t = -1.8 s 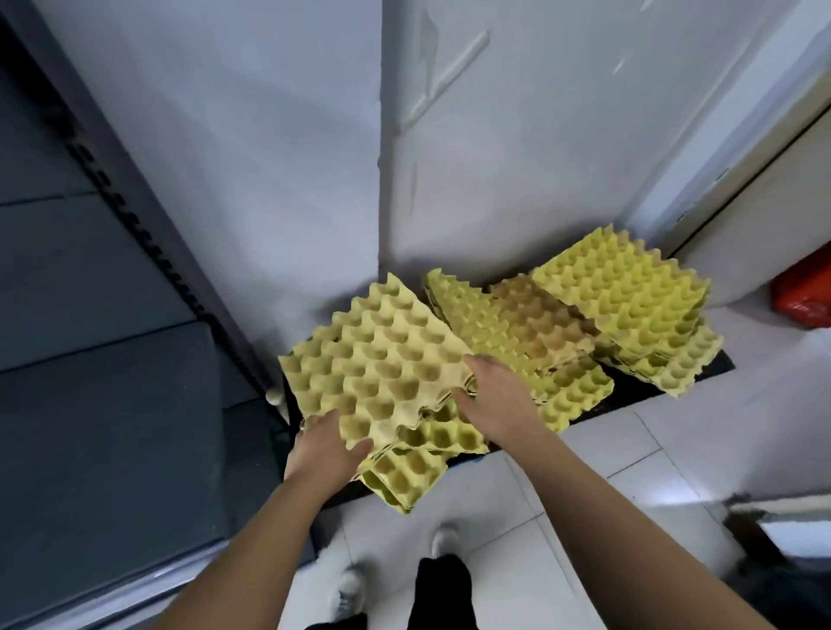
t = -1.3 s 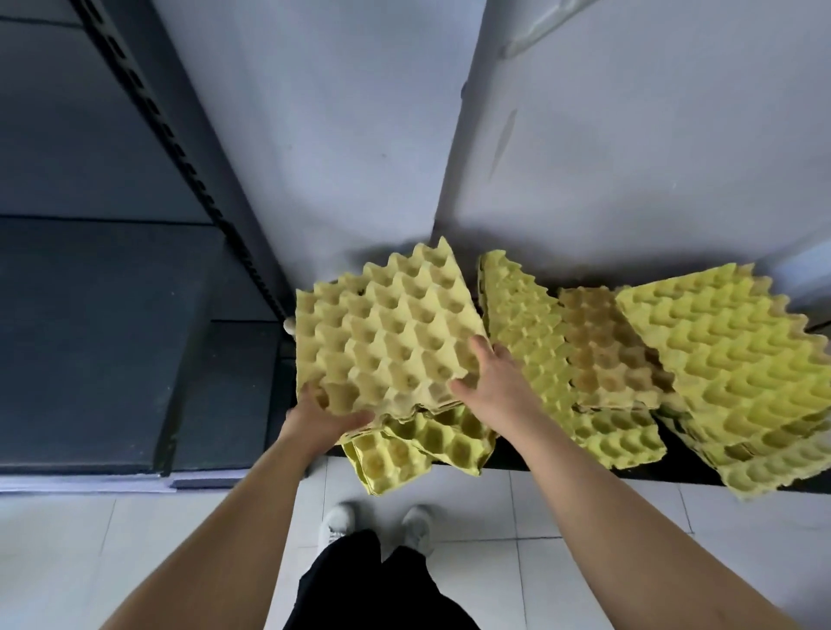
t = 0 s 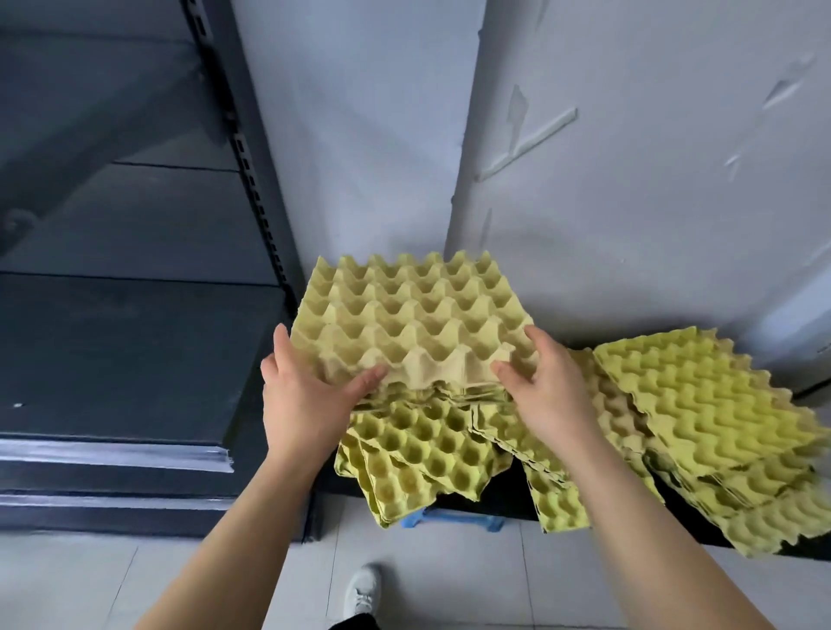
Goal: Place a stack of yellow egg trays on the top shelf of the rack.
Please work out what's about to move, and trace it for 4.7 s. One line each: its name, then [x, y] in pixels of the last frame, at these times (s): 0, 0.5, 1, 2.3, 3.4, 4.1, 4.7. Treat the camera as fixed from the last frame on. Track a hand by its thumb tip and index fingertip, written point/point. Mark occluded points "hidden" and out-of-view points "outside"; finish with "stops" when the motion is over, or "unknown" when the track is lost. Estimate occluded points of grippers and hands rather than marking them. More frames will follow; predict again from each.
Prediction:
pale yellow egg tray stack: [413, 322] [357, 219] hidden hidden hidden hidden hidden
left hand: [388, 366]/[282, 319] [290, 384]/outside unknown
right hand: [494, 359]/[526, 319] [565, 319]/[627, 217] unknown

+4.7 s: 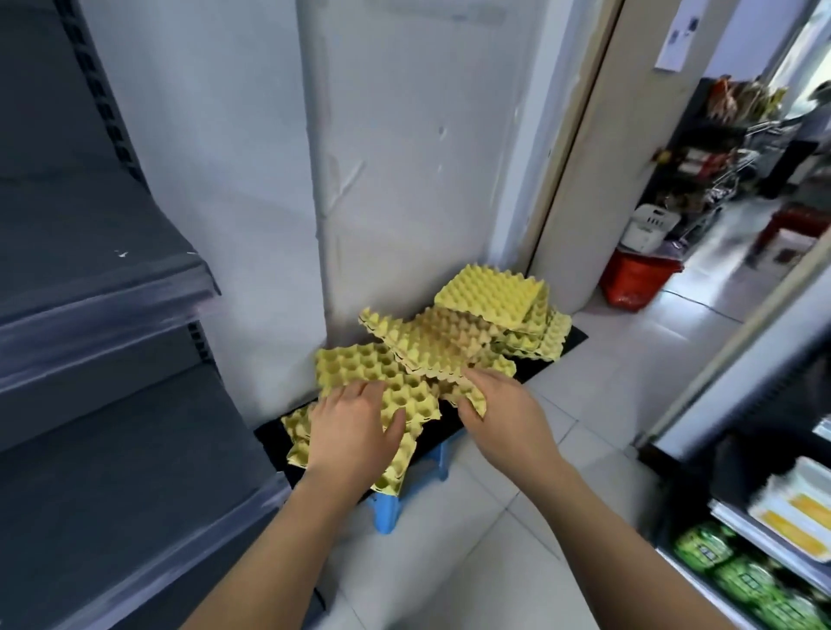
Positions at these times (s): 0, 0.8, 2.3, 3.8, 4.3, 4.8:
yellow egg tray stack: [418, 344] [418, 344] [416, 321] outside outside outside
left hand: [399, 421]/[381, 402] [438, 346]/[418, 338] [436, 310]/[397, 292] outside outside outside
right hand: [460, 393]/[462, 370] [483, 338]/[485, 336] [464, 339]/[469, 332] [183, 126]/[194, 117] outside/[62, 153] outside/[2, 188]

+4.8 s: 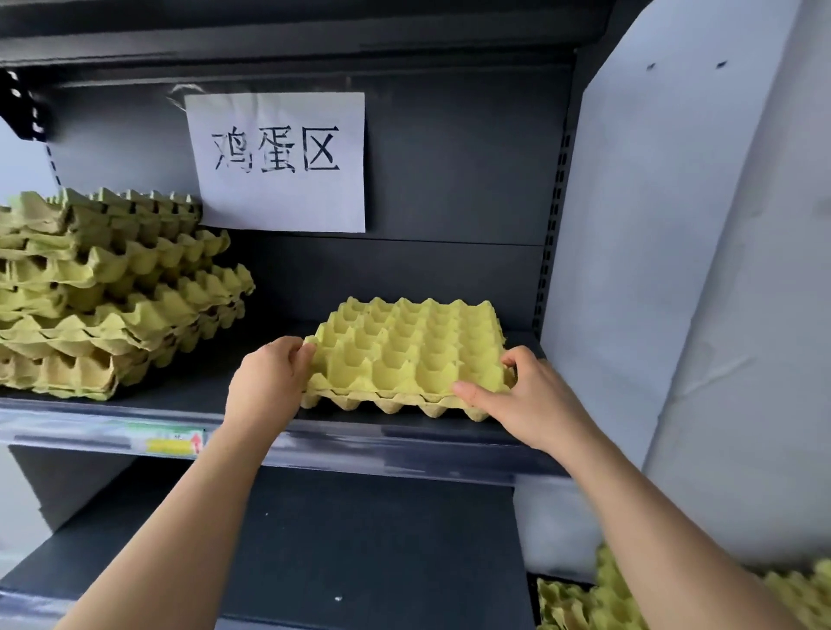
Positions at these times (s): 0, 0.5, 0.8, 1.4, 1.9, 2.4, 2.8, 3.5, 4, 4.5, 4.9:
yellow egg tray stack: [408, 353] [438, 397] stops
left hand: [305, 342]/[304, 348] [536, 413]/[521, 401] [761, 482]/[731, 467] outside outside outside outside outside outside outside outside/[706, 417]
right hand: [452, 383]/[493, 358] [646, 442]/[657, 418] outside outside outside outside outside outside outside outside outside

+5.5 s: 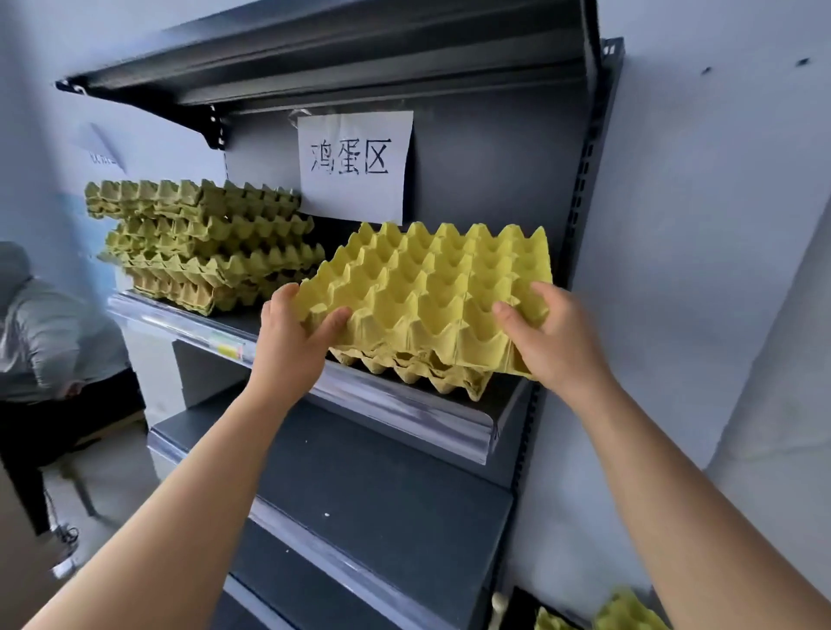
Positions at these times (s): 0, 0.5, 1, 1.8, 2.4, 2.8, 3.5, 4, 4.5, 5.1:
bright yellow egg tray stack: [428, 296] [384, 297] [375, 301] [396, 326] stops
left hand: [345, 308]/[295, 280] [315, 294]/[287, 278] [318, 298]/[299, 281] [523, 509]/[535, 486] outside outside outside outside outside outside
right hand: [495, 301]/[531, 276] [416, 302]/[455, 287] [413, 300]/[449, 296] [617, 570]/[648, 553] outside outside outside outside outside outside

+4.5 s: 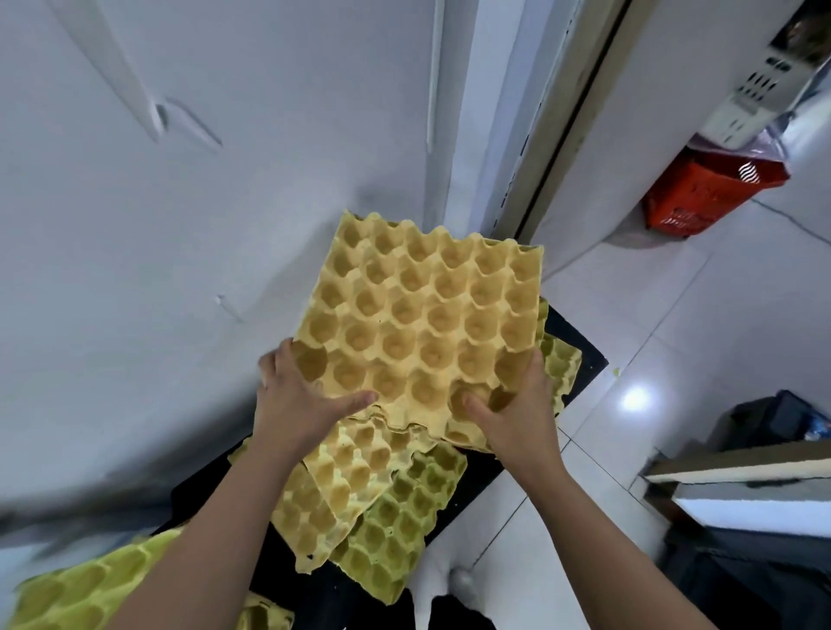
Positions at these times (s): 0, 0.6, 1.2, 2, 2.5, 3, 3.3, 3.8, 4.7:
orange-yellow egg tray stack: [418, 327] [209, 470] hidden hidden hidden hidden hidden hidden hidden
left hand: [380, 397]/[301, 341] outside unknown
right hand: [455, 396]/[522, 343] [357, 614]/[446, 419] unknown

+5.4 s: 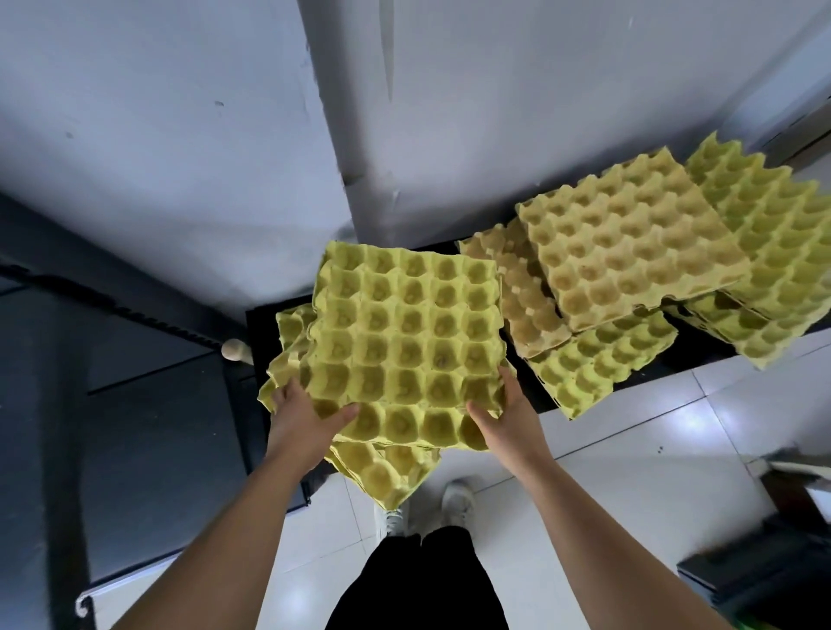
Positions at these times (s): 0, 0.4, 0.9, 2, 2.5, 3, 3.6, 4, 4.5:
greenish-yellow egg tray stack: [405, 344] [425, 313] [416, 441] hidden hidden hidden hidden hidden hidden
left hand: [360, 405]/[298, 372] [361, 384]/[284, 340] outside unknown
right hand: [467, 401]/[491, 370] [509, 383]/[542, 339] outside/[825, 363] unknown

